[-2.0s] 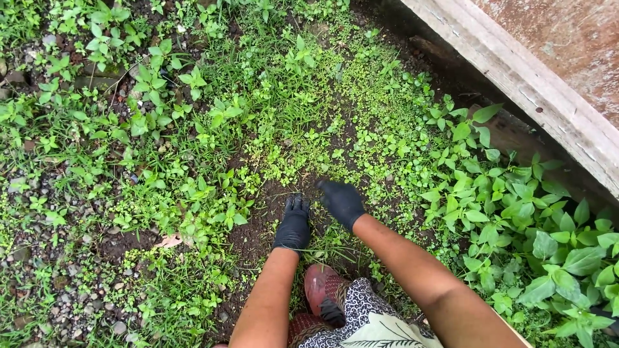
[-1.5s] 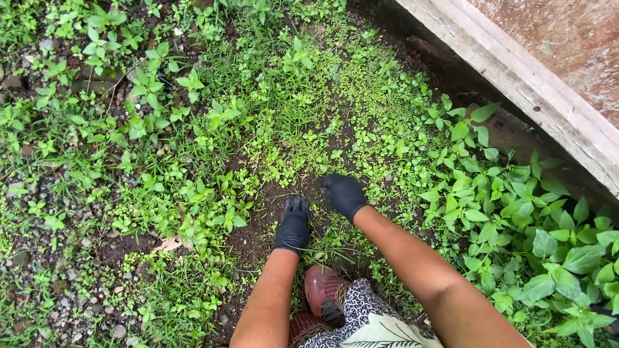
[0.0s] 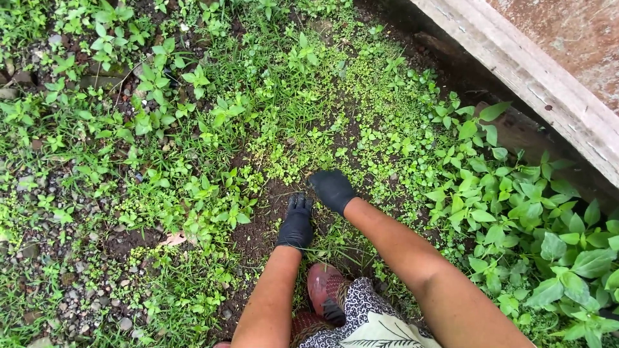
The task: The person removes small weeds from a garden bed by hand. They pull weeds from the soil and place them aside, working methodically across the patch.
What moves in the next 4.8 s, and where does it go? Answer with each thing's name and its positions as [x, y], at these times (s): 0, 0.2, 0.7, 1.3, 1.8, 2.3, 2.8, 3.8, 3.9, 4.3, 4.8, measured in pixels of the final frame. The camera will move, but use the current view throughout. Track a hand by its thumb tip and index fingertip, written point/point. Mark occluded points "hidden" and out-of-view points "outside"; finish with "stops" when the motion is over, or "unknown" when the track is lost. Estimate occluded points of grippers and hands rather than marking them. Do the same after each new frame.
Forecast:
left hand: [307, 231]/[309, 201] [307, 230]/[309, 201] [307, 226]/[308, 200] [303, 224]/[291, 196] stops
right hand: [319, 189]/[313, 181] [327, 175]/[325, 165] [313, 195]/[313, 190] [314, 188]/[314, 185] [295, 211]/[295, 202] [334, 177]/[335, 175] [320, 187]/[321, 184] [332, 188]/[338, 186] [329, 193]/[338, 189] [325, 185]/[329, 182] [334, 195]/[342, 190]

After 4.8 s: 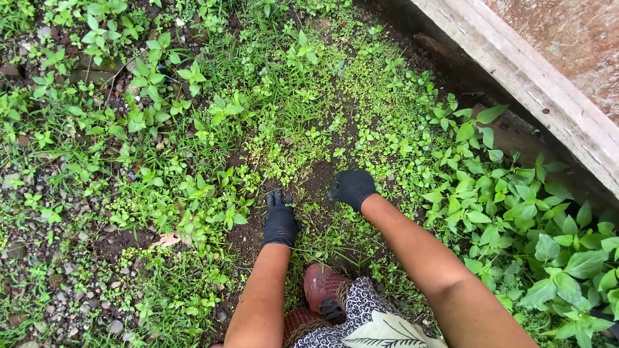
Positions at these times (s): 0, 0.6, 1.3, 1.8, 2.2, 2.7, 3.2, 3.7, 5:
right hand: [331, 195]/[339, 190] [327, 187]/[332, 183] [332, 179]/[333, 175] [337, 180]/[338, 177] [328, 178]/[329, 176] [328, 179]/[329, 179] [326, 172]/[328, 170] [333, 180]/[338, 178] [334, 175]/[334, 171]

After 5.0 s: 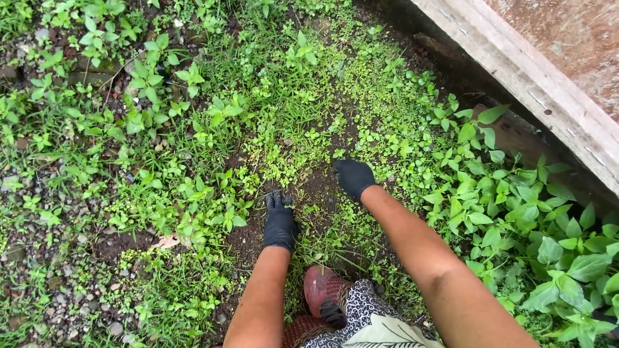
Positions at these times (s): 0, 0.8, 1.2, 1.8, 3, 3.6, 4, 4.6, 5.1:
left hand: [298, 228]/[287, 199] [298, 229]/[286, 198] [299, 230]/[287, 199] [299, 228]/[287, 199] [297, 229]/[287, 201] [298, 227]/[286, 200] [298, 231]/[286, 205] [289, 210]/[291, 205] [291, 199]/[290, 197]
right hand: [334, 176]/[334, 173] [331, 177]/[330, 174] [324, 179]/[319, 173] [333, 182]/[335, 177] [307, 189]/[304, 187] [303, 197]/[296, 188] [301, 200]/[294, 193] [309, 206]/[307, 201] [307, 208]/[305, 200]

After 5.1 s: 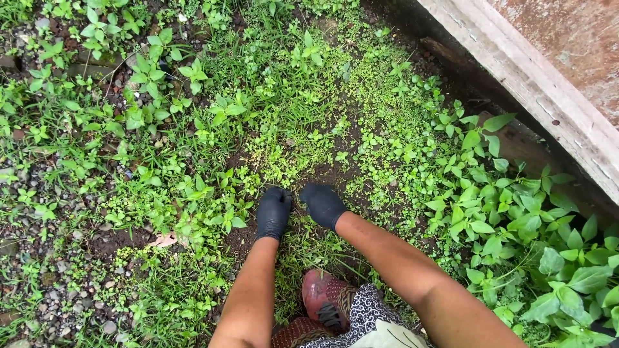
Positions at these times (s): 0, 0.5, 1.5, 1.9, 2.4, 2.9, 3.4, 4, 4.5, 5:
left hand: [290, 200]/[289, 197] [286, 190]/[280, 178] [290, 200]/[288, 198] [283, 222]/[283, 222] [274, 223]/[272, 225] [291, 215]/[290, 201] [282, 221]/[282, 221] [282, 221]/[282, 221] [281, 218]/[278, 220] [279, 233]/[275, 229]
right hand: [307, 209]/[304, 201] [313, 214]/[297, 189] [318, 210]/[299, 193] [318, 211]/[300, 193] [319, 212]/[300, 193] [318, 212]/[300, 192] [307, 207]/[301, 185] [301, 203]/[300, 199] [297, 225]/[296, 218] [292, 237]/[292, 231]

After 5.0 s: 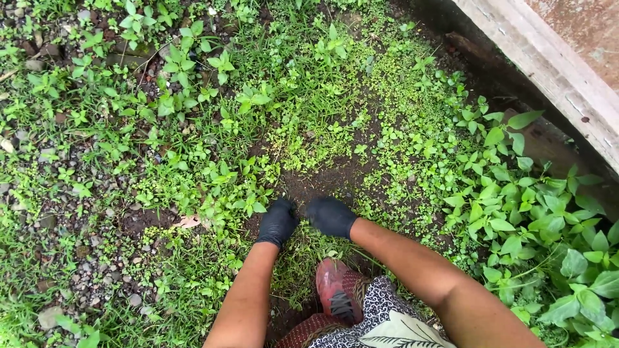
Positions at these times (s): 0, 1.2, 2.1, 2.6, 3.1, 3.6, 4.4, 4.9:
clump of grassy green weeds: [320, 246] [320, 246] [353, 237] [348, 240] stops
left hand: [297, 222]/[292, 218] [319, 214]/[311, 208] [338, 222]/[344, 217] [325, 221]/[326, 220] [335, 217]/[336, 215] [314, 230]/[315, 228] [331, 223]/[334, 222] [333, 227]/[337, 216]
right hand: [310, 226]/[310, 221] [356, 203]/[354, 197] [362, 215]/[358, 214] [349, 211]/[345, 208] [354, 197]/[351, 192] [353, 197]/[354, 187] [355, 212]/[358, 190] [356, 213]/[358, 190]

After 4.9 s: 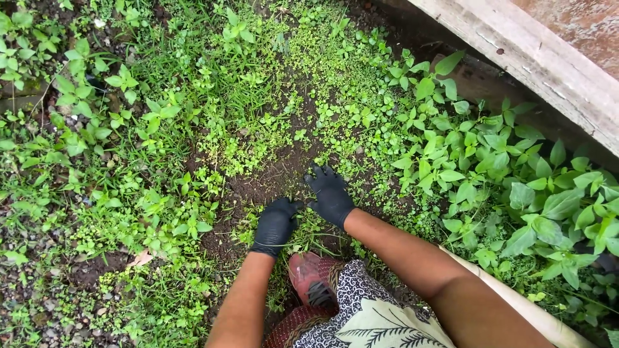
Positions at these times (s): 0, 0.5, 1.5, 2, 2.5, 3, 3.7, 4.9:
left hand: [296, 220]/[298, 208] [292, 214]/[298, 212] [302, 206]/[302, 201] [298, 203]/[300, 194] [275, 196]/[272, 191] [267, 197]/[268, 191] [278, 194]/[277, 192] [317, 230]/[306, 210]

